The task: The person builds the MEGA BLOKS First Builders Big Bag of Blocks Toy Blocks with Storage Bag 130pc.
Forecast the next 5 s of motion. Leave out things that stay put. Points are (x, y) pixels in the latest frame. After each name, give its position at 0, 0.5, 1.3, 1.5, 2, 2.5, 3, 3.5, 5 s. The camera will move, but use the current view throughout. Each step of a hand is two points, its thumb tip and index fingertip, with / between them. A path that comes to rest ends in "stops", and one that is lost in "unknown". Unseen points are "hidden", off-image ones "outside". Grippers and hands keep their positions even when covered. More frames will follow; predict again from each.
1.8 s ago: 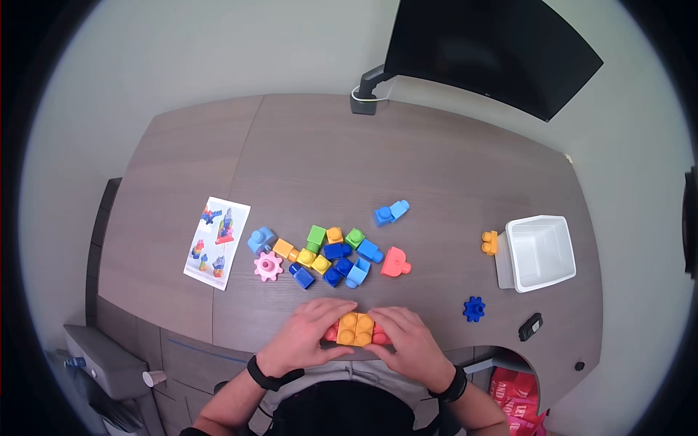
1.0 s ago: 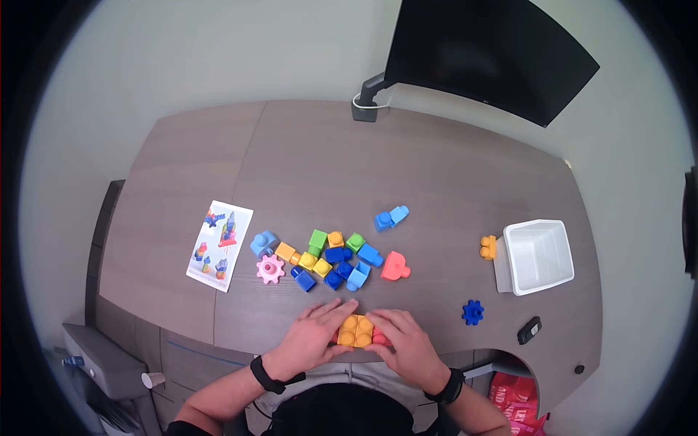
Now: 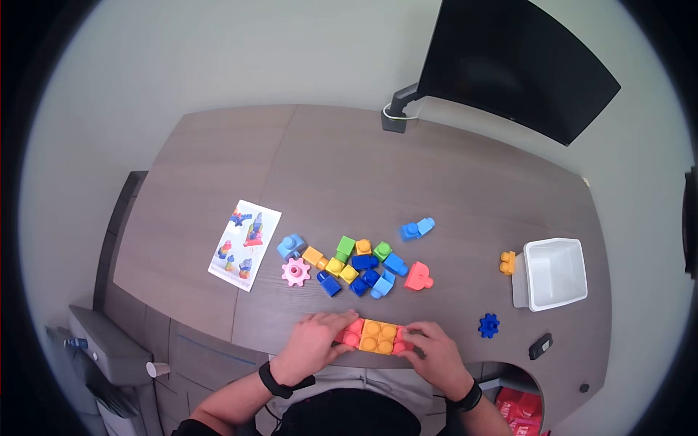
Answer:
yellow single-stud block: (335, 266) (335, 266) (335, 266) (335, 266) (335, 270) (336, 274) (363, 295) (391, 331) (307, 296)
yellow single-stud block: (349, 274) (349, 274) (349, 274) (349, 274) (349, 274) (350, 276) (384, 299) (412, 333) (447, 318)
orange single-stud block: (314, 257) (314, 257) (314, 257) (314, 257) (314, 257) (314, 257) (314, 257) (314, 257) (420, 322)
left hand: (351, 350)/(355, 316) (355, 342)/(355, 307) (336, 338)/(331, 312) (332, 306)/(330, 284) (342, 285)/(352, 266) (347, 285)/(350, 267) (372, 309)/(381, 287) (399, 346)/(412, 318) (420, 335)/(419, 304)
right hand: (398, 354)/(402, 337) (402, 344)/(404, 324) (441, 359)/(450, 342) (435, 355)/(443, 338) (437, 347)/(446, 327) (422, 336)/(431, 316) (414, 338)/(426, 307) (401, 343)/(410, 313) (413, 341)/(430, 309)

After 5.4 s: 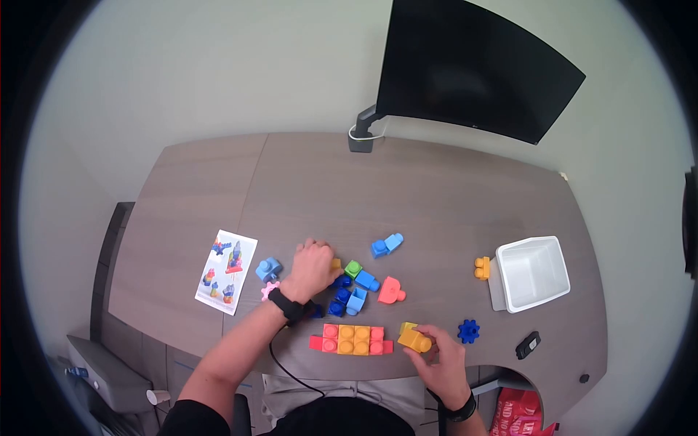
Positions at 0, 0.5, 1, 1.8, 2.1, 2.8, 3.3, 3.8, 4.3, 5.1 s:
yellow single-stud block: (282, 315) (282, 315) (282, 315) (282, 315) (282, 315) (284, 320) (321, 336) (330, 335) stops
yellow single-stud block: (408, 327) (408, 327) (408, 327) (408, 327) (408, 327) (407, 330) (393, 339) (383, 339) stops
orange single-stud block: (414, 340) (392, 335) (378, 334) (379, 337) (380, 337) (379, 338) (379, 338) hidden hidden hidden
orange single-stud block: (336, 265) (334, 322) (328, 332) (333, 334) (334, 334) (333, 333) hidden hidden hidden hidden
orange two-stud block: (482, 268) (482, 268) (482, 268) (482, 268) (482, 268) (482, 268) (482, 268) (482, 268) (481, 263) (439, 301)
left hand: (336, 271)/(331, 258) (335, 334)/(335, 315) (328, 343)/(328, 324) (329, 345)/(331, 324) (331, 345)/(330, 326) (289, 334)/(283, 311) (321, 350)/(325, 322) (329, 349)/(333, 319) (297, 339)/(295, 319) (299, 335)/(298, 316)
right hand: (405, 349)/(419, 327) (389, 344)/(393, 325) (376, 345)/(376, 326) (384, 345)/(381, 329) (382, 345)/(380, 328) (409, 342)/(416, 321) (395, 351)/(399, 328) (393, 350)/(397, 321) (465, 284)/(475, 264) (445, 306)/(442, 292)

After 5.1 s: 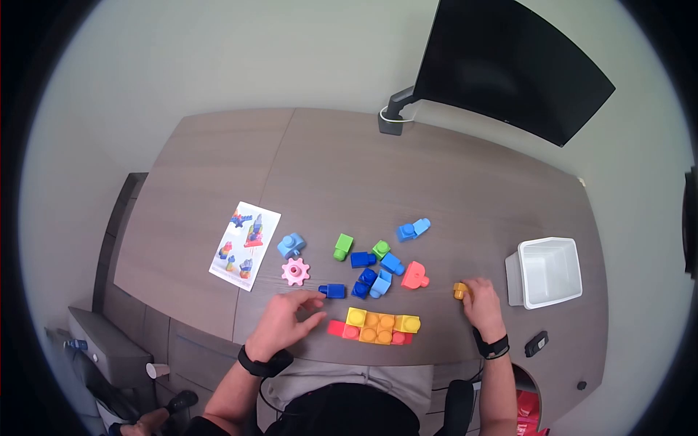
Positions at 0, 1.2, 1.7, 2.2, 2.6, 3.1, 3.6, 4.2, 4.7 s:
orange two-stud block: (460, 290) (456, 306) (458, 301) (386, 336) stops
dark blue single-stud block: (333, 291) (333, 291) (333, 291) (333, 291) (333, 291) (333, 291) (333, 291) (333, 290) (384, 309)
left hand: (322, 316)/(322, 296) (347, 340)/(347, 291) (357, 338)/(362, 305) (358, 340)/(362, 305) (359, 341)/(363, 308) (359, 342)/(363, 308) (359, 341)/(364, 307) (323, 306)/(329, 280) (368, 323)/(386, 297)
right hand: (466, 296)/(464, 281) (453, 312)/(461, 295) (454, 316)/(467, 301) (390, 351)/(392, 336) (385, 347)/(385, 330) (385, 348)/(385, 331) (383, 347)/(384, 330) (388, 350)/(393, 325) (394, 332)/(398, 309)

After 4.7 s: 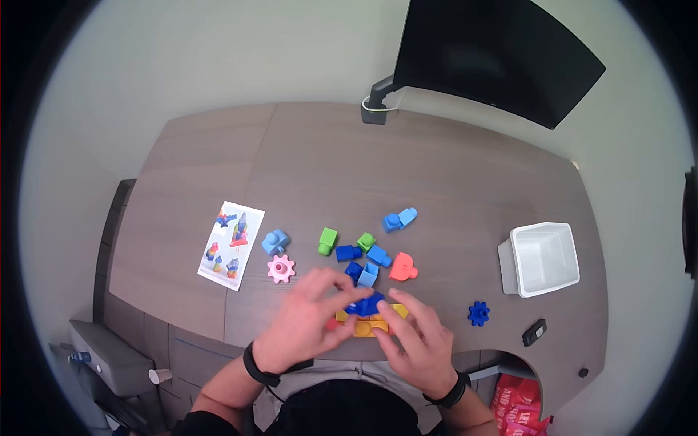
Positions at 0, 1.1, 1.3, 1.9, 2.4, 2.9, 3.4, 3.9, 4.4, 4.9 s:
dark blue single-stud block: (365, 305) (386, 310) (381, 312) (383, 317) (383, 317) hidden hidden hidden hidden hidden
dark blue single-stud block: (353, 270) (353, 270) (353, 270) (353, 270) (345, 264) (385, 309) (382, 317) stops
dark blue single-stud block: (348, 253) (348, 253) (348, 253) (348, 253) (345, 249) (372, 288) (355, 319) (362, 319) stops
left hand: (351, 319)/(367, 293) (366, 321)/(375, 301) (365, 326)/(368, 310) (354, 280)/(358, 247) (349, 278)/(355, 257) (379, 330)/(386, 291) (364, 330)/(375, 301) (369, 331)/(374, 294) (366, 333)/(372, 310) (366, 333)/(367, 309)
right hand: (379, 328)/(380, 305) (388, 320)/(389, 299) (386, 323)/(388, 305) (391, 326)/(404, 302) (418, 321)/(427, 306) (389, 320)/(399, 287) (390, 326)/(390, 303) stops

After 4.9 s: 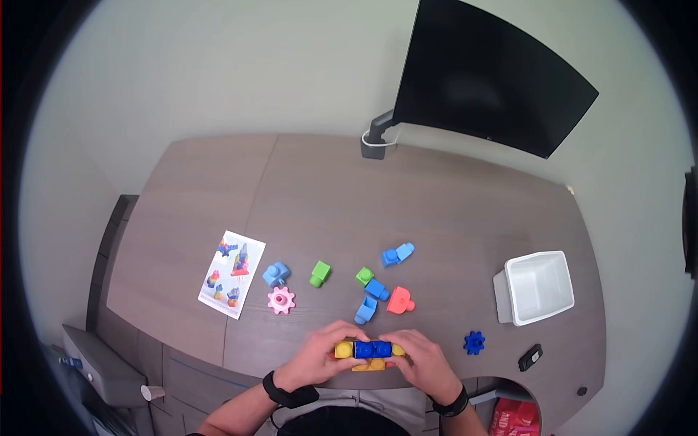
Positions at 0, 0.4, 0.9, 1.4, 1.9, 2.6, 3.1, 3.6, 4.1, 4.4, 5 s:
medium blue single-stud block: (377, 290) (377, 290) (377, 290) (377, 290) (379, 293) (358, 293) (368, 346) stops
medium blue single-stud block: (390, 257) (390, 257) (390, 257) (390, 257) (390, 257) (418, 302) (389, 350) stops
light blue curved block: (365, 311) (365, 311) (365, 311) (365, 311) (365, 311) (365, 311) (365, 311) (365, 311) (365, 311) (365, 311) (339, 298)
light blue single-stud block: (406, 251) (406, 251) (406, 251) (406, 251) (406, 251) (406, 251) (406, 251) (406, 251) (406, 251) (403, 250) (442, 280)
left hand: (364, 364)/(366, 341) (362, 363)/(363, 338) (367, 361)/(364, 339) (367, 364)/(366, 338) (369, 299)/(377, 289) (353, 304)/(366, 279) (360, 361)/(361, 336) (364, 365)/(367, 337) (311, 313)/(309, 292) (346, 315)/(370, 298) (346, 318)/(345, 282)
right hand: (387, 360)/(383, 338) (388, 359)/(382, 336) (389, 359)/(383, 335) (386, 362)/(382, 336) (404, 282)/(398, 260) (419, 314)/(424, 280) (382, 363)/(376, 333) (384, 363)/(378, 333) (421, 290)/(426, 261) (408, 268)/(399, 251) (435, 286)/(445, 271)

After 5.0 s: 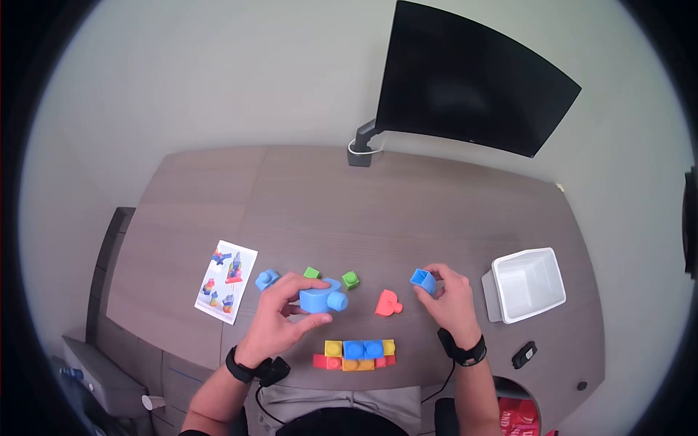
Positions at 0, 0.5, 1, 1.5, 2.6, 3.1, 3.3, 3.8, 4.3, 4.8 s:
light blue curved block: (322, 299) (364, 339) (359, 348) (353, 348) (357, 350) (357, 350) (357, 350) (357, 350) (355, 339) (353, 333)
light blue single-stud block: (424, 281) (428, 350) (384, 345) (372, 349) (374, 350) (374, 350) (374, 350) (374, 350) (372, 335) (370, 331)
green single-stud block: (312, 274) (312, 274) (312, 274) (312, 274) (313, 279) (311, 329) (318, 344) (335, 349) (334, 341) (332, 335)
green single-stud block: (350, 280) (350, 280) (350, 280) (350, 280) (350, 280) (381, 284) (404, 331) (394, 347) (392, 338) (392, 334)
left hand: (329, 318)/(327, 284) (357, 344)/(350, 324) (362, 364)/(358, 337) (357, 362)/(360, 335) (318, 291)/(305, 273) (313, 344)/(309, 319) (320, 357)/(322, 336) (340, 365)/(339, 341) (321, 375)/(318, 347) (313, 357)/(309, 337)
right hand: (418, 287)/(427, 272) (401, 355)/(423, 327) (364, 359)/(377, 331) (358, 363)/(366, 338) (385, 305)/(384, 281) (383, 298)/(389, 276) (404, 345)/(407, 319) (390, 359)/(391, 336) (385, 381)/(397, 359) (390, 361)/(398, 346)

